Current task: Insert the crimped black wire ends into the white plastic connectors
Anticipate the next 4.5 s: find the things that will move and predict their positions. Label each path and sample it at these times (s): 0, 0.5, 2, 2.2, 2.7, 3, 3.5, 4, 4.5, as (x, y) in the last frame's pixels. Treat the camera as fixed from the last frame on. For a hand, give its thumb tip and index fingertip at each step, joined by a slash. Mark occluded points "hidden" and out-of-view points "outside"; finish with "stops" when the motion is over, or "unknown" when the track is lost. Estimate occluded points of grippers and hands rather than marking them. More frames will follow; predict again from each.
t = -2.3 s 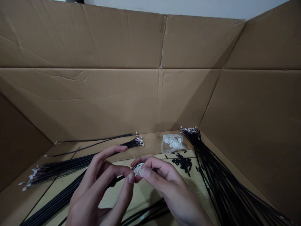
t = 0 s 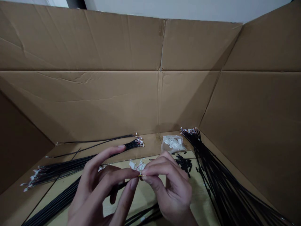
black cable with crimped colored wire ends: (123, 185) (130, 185) (139, 176) (138, 175) (139, 175) (138, 174) (141, 172) (141, 171) (120, 187)
small white plastic connector: hidden hidden (148, 172) (148, 172) (147, 172) (147, 172) (147, 171) (145, 171) (140, 168)
left hand: (127, 174)/(134, 177) (137, 176)/(141, 180) (134, 178)/(137, 181) (134, 176)/(137, 179) (134, 176)/(136, 180) (133, 177)/(137, 179) (133, 177)/(138, 176) (132, 177)/(138, 174) (127, 174)/(137, 173)
right hand: (140, 174)/(138, 179) (155, 158)/(151, 168) (146, 166)/(148, 176) (145, 166)/(148, 176) (146, 166)/(147, 176) (146, 164)/(147, 176) (147, 162)/(151, 179) (146, 165)/(145, 178) (150, 164)/(139, 163)

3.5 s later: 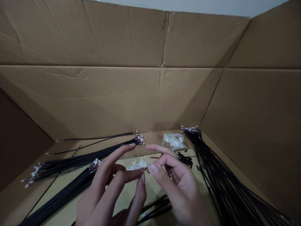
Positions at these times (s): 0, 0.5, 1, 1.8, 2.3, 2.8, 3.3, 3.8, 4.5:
black cable with crimped colored wire ends: (143, 170) (143, 169) (122, 185) (135, 167) (137, 163) (113, 185) (115, 186) (115, 187) (117, 173)
small white plastic connector: (150, 169) (147, 169) (142, 166) (134, 163) (133, 159) (137, 158) (140, 161) (140, 164) (137, 162)
left hand: (135, 175)/(140, 174) (134, 175)/(141, 172) (129, 172)/(140, 171) (131, 163)/(131, 171) (129, 160)/(130, 164) (133, 159)/(134, 165) (136, 165)/(134, 169) (135, 163)/(135, 172) (136, 161)/(135, 165)
right hand: (150, 160)/(153, 178) (149, 163)/(148, 176) (153, 163)/(142, 161) (142, 156)/(141, 161) (139, 160)/(140, 166) (137, 160)/(139, 165) (137, 161)/(140, 163) (137, 159)/(140, 164) (136, 157)/(139, 160)

